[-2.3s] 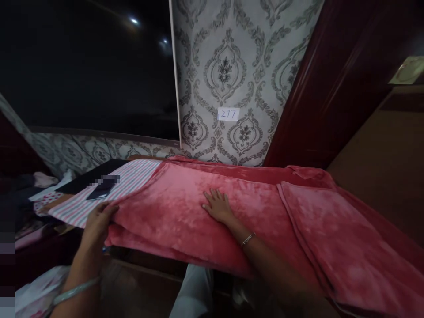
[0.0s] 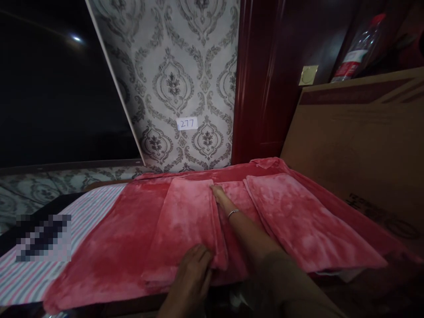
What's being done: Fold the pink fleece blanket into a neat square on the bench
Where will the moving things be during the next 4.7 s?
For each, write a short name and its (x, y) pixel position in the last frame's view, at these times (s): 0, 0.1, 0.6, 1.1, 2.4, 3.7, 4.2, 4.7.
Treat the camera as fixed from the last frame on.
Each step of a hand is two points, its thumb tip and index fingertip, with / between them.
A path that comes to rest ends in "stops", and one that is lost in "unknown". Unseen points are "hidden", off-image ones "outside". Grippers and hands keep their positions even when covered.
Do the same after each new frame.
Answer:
pink fleece blanket: (238, 228) (238, 228) (243, 233) (242, 230) (241, 219) (251, 224) (247, 220) (240, 223)
left hand: (206, 267)/(214, 266) (205, 267)/(214, 265) (216, 272)/(227, 265) (230, 262)/(239, 257) (191, 249)/(187, 228) (255, 191)/(252, 192) (249, 183)/(246, 172) (282, 212)/(275, 194)
right hand: (207, 182)/(208, 183) (206, 181)/(207, 182) (214, 180)/(215, 181) (217, 181)/(219, 180) (231, 245)/(225, 229) (289, 265)/(280, 240) (278, 254)/(267, 234) (362, 243)/(371, 230)

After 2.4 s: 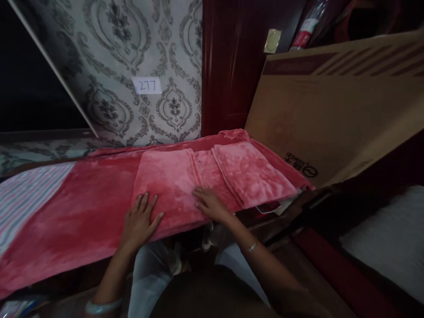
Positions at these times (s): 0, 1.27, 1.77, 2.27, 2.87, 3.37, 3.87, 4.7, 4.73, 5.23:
pink fleece blanket: (205, 181) (212, 184) (209, 182) (203, 187) (205, 185) (182, 178) (173, 183) (171, 190) (170, 188) (172, 185)
left hand: (160, 212)/(155, 196) (218, 157)/(216, 159) (214, 152)/(212, 143) (238, 172)/(234, 159) (221, 154)/(221, 156) (148, 150)/(160, 154) (145, 151)/(149, 153) (151, 172)/(144, 162) (151, 172)/(144, 162) (143, 201)/(128, 184)
right hand: (196, 202)/(191, 190) (239, 207)/(234, 190) (232, 201)/(224, 188) (284, 183)/(290, 175) unknown

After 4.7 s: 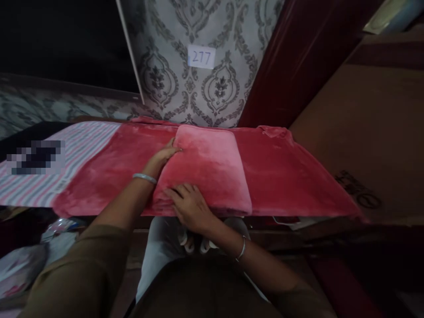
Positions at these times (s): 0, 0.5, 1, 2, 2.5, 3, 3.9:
left hand: (186, 148)/(181, 137) (179, 174)/(165, 154) (175, 179)/(162, 159) (201, 144)/(198, 135) (199, 146)/(197, 136) (199, 144)/(194, 135) (196, 155)/(190, 145)
right hand: (173, 203)/(165, 192) (234, 224)/(225, 209) (244, 222)/(235, 213) (174, 210)/(166, 186) (177, 206)/(169, 182) unknown

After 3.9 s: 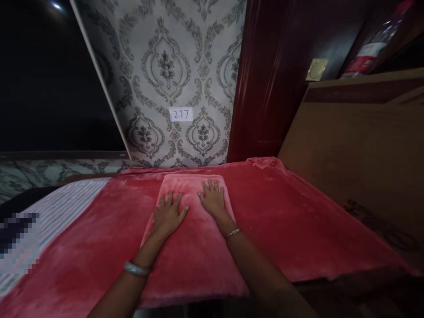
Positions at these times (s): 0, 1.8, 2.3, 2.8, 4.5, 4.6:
pink fleece blanket: (193, 228) (342, 257) hidden hidden hidden hidden

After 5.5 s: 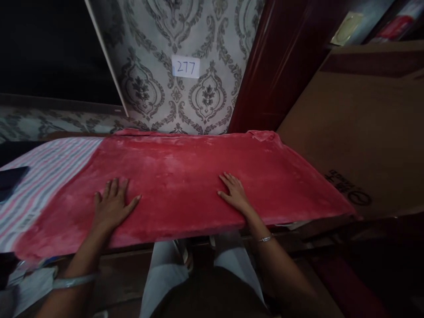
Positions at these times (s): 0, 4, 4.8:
coral-red fleece blanket: (185, 185) (187, 172) (186, 187)
right hand: (218, 191)/(219, 176) (338, 198)/(336, 195) (331, 192)/(332, 185)

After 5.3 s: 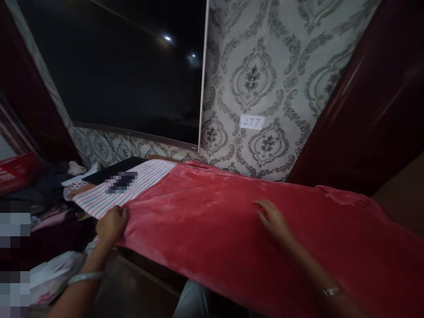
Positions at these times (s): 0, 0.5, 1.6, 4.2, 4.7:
coral-red fleece blanket: (245, 230) (224, 216) (184, 213) (230, 224) (226, 221)
left hand: (127, 207)/(122, 215) (126, 212)/(124, 218) (111, 206)/(108, 212) unknown
right hand: (258, 210)/(252, 203) (190, 177)/(183, 167) (178, 157)/(175, 156) (294, 316)/(273, 275) (301, 317)/(278, 292)

